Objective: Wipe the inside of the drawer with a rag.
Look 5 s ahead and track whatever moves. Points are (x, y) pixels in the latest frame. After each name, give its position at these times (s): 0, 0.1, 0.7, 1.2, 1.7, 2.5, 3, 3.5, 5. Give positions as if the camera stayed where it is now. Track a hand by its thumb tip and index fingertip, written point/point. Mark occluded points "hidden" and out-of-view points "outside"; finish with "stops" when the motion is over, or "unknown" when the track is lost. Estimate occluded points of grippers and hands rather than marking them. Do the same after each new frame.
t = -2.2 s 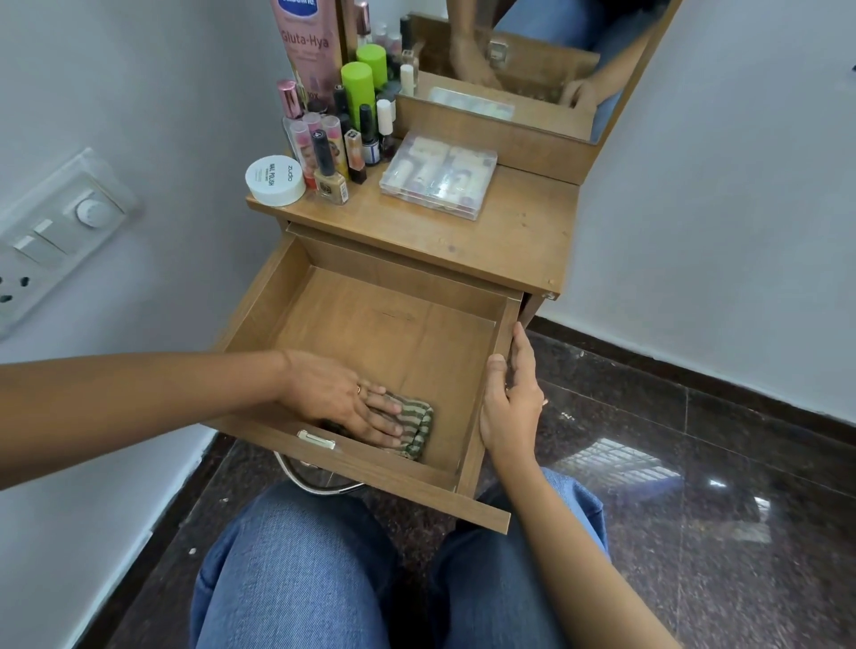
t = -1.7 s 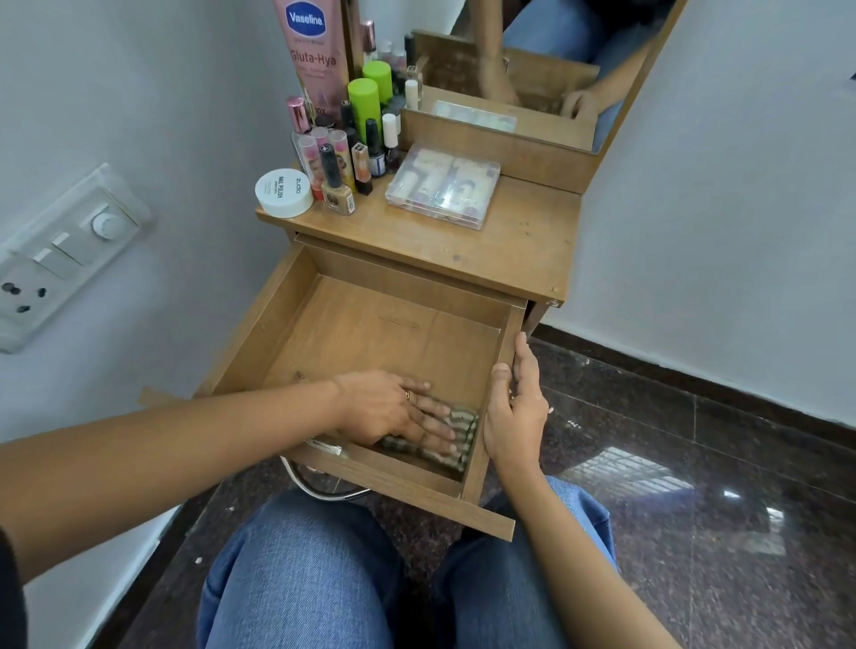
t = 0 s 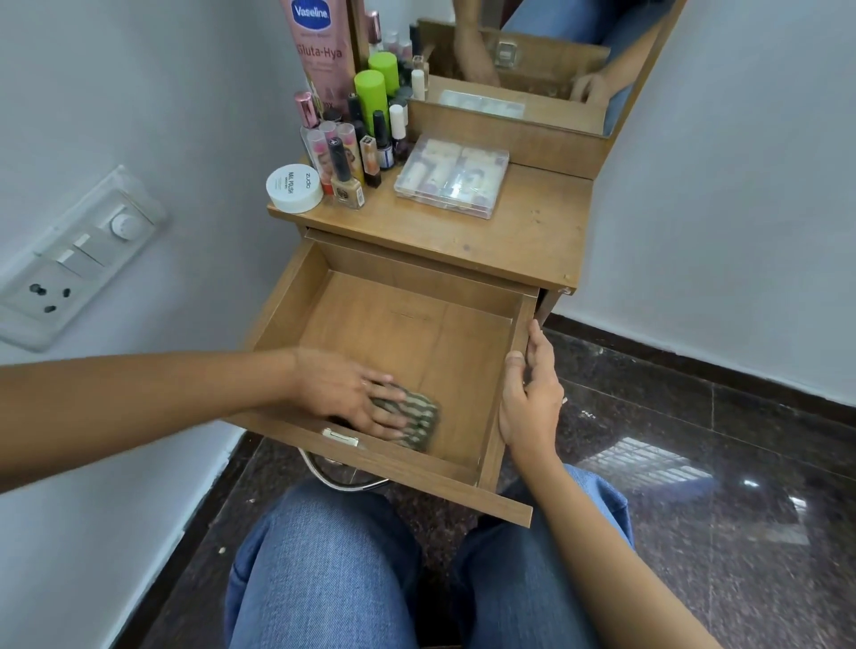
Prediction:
green checkered rag: hidden (464, 434) (461, 411) (485, 328) (408, 306) (465, 312) (485, 332) (484, 323) (466, 363)

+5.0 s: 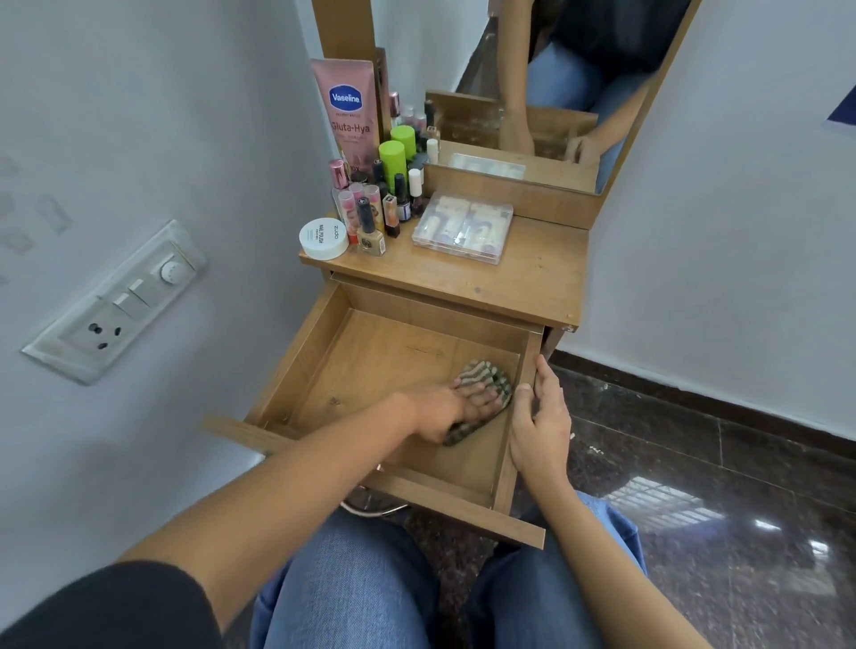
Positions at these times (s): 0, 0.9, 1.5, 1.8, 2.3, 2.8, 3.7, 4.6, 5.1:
green checkered rag: (479, 395) (391, 411) (346, 339) (319, 387) (335, 362) (323, 392) (455, 442) (484, 344) (548, 260)
left hand: (447, 424)/(501, 394) (267, 357)/(274, 320) (260, 367)/(269, 325) (260, 368)/(274, 324) (260, 379)/(273, 327) (265, 375)/(278, 326) (277, 368)/(285, 334) (358, 381)/(351, 356) (402, 375)/(403, 348)
right hand: (527, 386)/(540, 354) (412, 437)/(390, 408) (354, 361)/(342, 329) (335, 418)/(306, 391) (374, 359)/(323, 355) (349, 427)/(302, 407) (486, 450)/(466, 463) (496, 329)/(489, 318) (564, 245)/(571, 271)

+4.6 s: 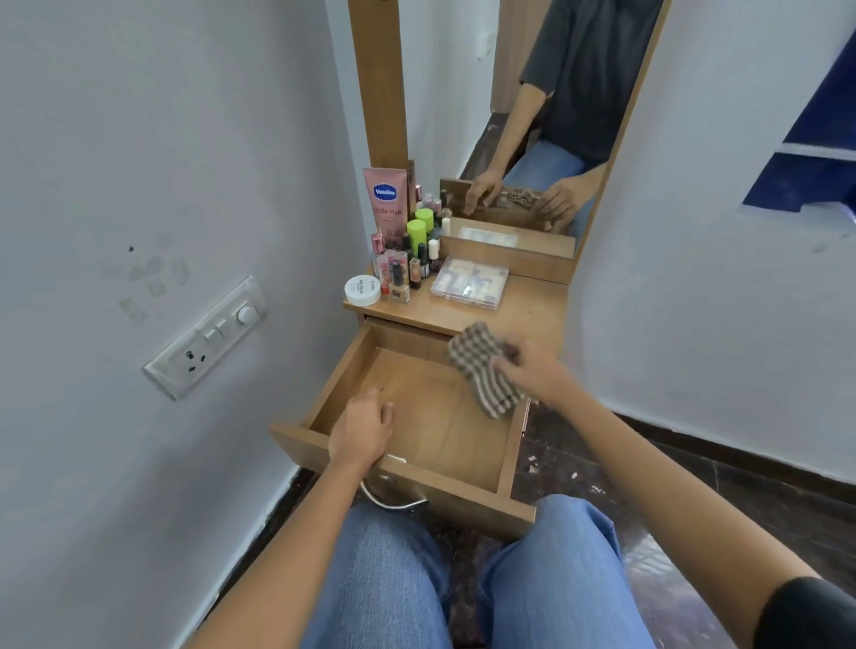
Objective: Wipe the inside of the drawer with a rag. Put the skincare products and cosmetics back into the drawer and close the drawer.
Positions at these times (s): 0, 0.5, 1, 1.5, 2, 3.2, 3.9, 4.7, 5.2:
green checkered rag: (484, 368) (532, 308) (535, 297) stops
clear plastic case: (469, 282) (469, 282) (469, 282) (469, 280) (457, 315) (480, 397) stops
left hand: (387, 397)/(381, 379) (421, 393)/(422, 373) (449, 350)/(438, 322) (456, 297)/(444, 281) (430, 323)/(421, 317) (438, 403)/(443, 397) (390, 337)/(390, 331) (375, 275)/(381, 251) (374, 260)/(375, 250)
right hand: (493, 357)/(488, 350) (544, 296)/(550, 315) (523, 312)/(531, 296) (480, 299)/(490, 275) (482, 359)/(482, 332) (472, 432)/(474, 398) (443, 356)/(443, 344) (400, 257)/(401, 250) (406, 239)/(402, 238)

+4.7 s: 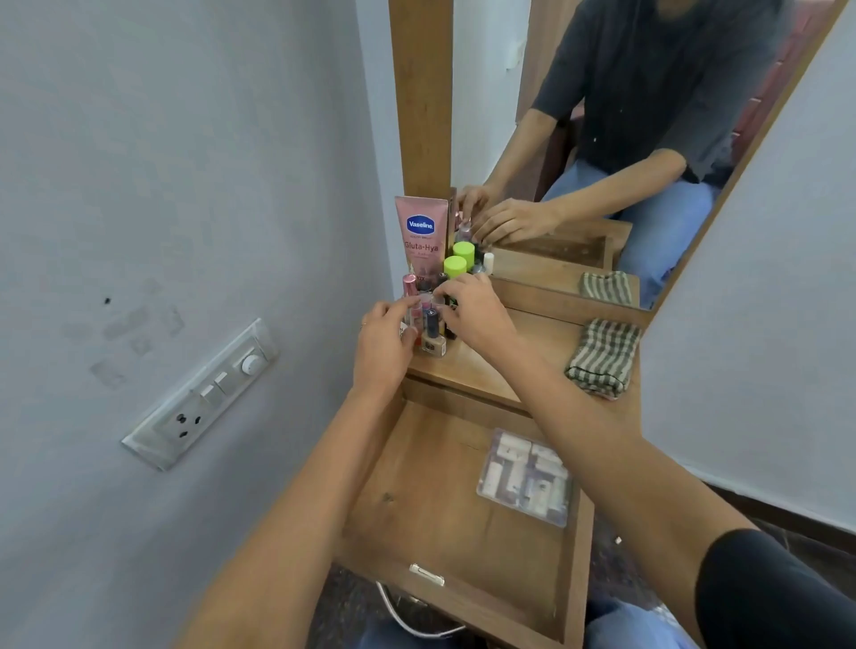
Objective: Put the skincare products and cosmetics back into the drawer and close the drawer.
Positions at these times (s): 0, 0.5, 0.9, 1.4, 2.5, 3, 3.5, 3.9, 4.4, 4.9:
pink and red lip balm tube: (412, 318) (411, 315) (386, 339) (355, 504) (340, 504) stops
pink and yellow lip balm tube: (440, 309) (443, 304) (442, 316) (393, 517) (355, 512) stops
pink and blue lip balm tube: hidden hidden (425, 312) (425, 312) (425, 312) (425, 312) (425, 312) (423, 311) (427, 301) (422, 288)
peach and black lipstick: (453, 322) (453, 322) (453, 322) (453, 322) (453, 322) (453, 322) (454, 321) (460, 322) (473, 328) (478, 339)
left hand: (408, 324)/(415, 295) (407, 308)/(410, 298) (379, 329)/(373, 310) (353, 506)/(364, 492) (321, 507)/(349, 486) (380, 420)/(386, 389) (407, 328)/(425, 281) (410, 312)/(425, 288) (421, 297)/(424, 291) (408, 276)/(398, 266)
right hand: (438, 303)/(438, 293) (448, 283)/(442, 281) (460, 296)/(455, 289) (409, 509)/(392, 501) (365, 523)/(365, 519) (448, 417)/(439, 413) (459, 316)/(450, 298) (460, 321)/(457, 313) (473, 328)/(470, 322) (481, 333)/(485, 317)

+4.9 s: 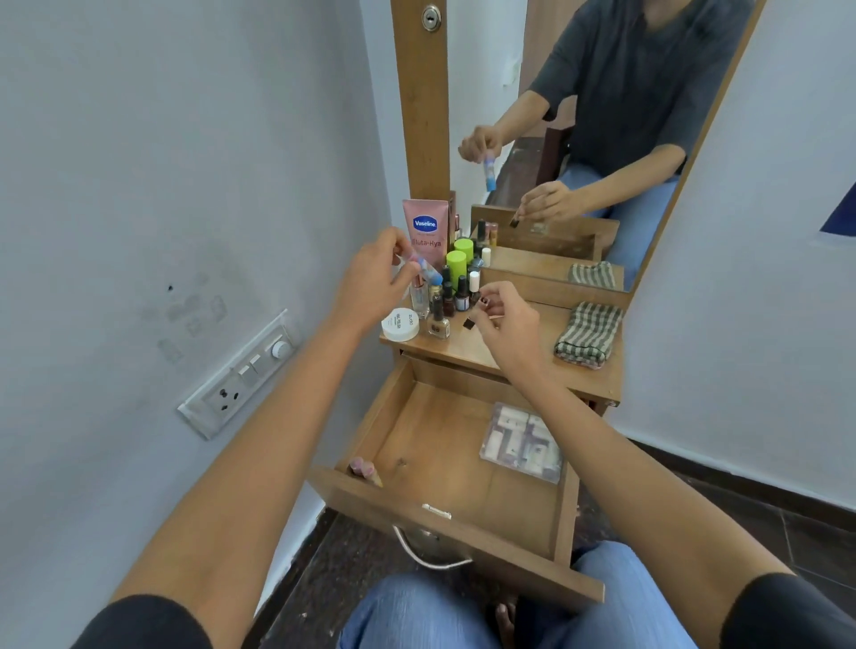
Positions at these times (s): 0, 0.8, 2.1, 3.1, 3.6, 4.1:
pink and blue lip balm tube: (428, 270) (389, 471) (385, 470) stops
peach and black lipstick: (476, 314) (427, 484) (400, 476) (391, 482) stops
beige nail polish bottle with black cap: (437, 320) (437, 320) (437, 320) (441, 317) (490, 301) (492, 301)
left hand: (416, 260)/(408, 253) (387, 467)/(392, 460) (380, 469)/(393, 457) (413, 308)/(402, 292) (434, 294)/(413, 283) (425, 291)/(408, 278)
right hand: (478, 309)/(481, 295) (438, 494)/(423, 481) (408, 486)/(402, 475) (433, 325)/(439, 318) (482, 312)/(488, 303) (483, 314)/(489, 299)

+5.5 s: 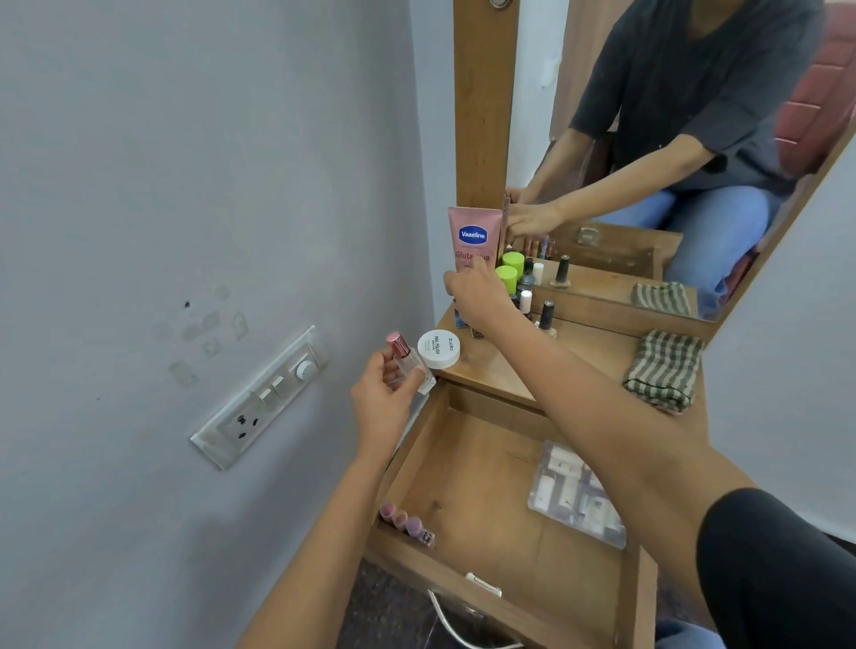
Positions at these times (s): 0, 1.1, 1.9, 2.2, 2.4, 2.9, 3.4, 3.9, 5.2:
clear perfume bottle with pink cap: (411, 364) (390, 435) (385, 434) (388, 433) (396, 430) (433, 443) (420, 475) stops
small dark bottle: (461, 314) (436, 491) (409, 476) (407, 482) stops
left hand: (419, 369)/(404, 348) (399, 439)/(377, 416) (393, 439)/(373, 417) (398, 437)/(377, 415) (405, 433)/(384, 414) (426, 426)/(409, 418) (375, 432)/(380, 424) (393, 424)/(395, 419) (478, 319)/(475, 299)
right hand: (466, 294)/(457, 277) (439, 489)/(435, 478) (416, 490)/(420, 470) (413, 498)/(417, 476) (428, 480)/(427, 452) (429, 455)/(440, 452) (429, 491)/(431, 475) (439, 487)/(433, 468) (503, 321)/(500, 309)

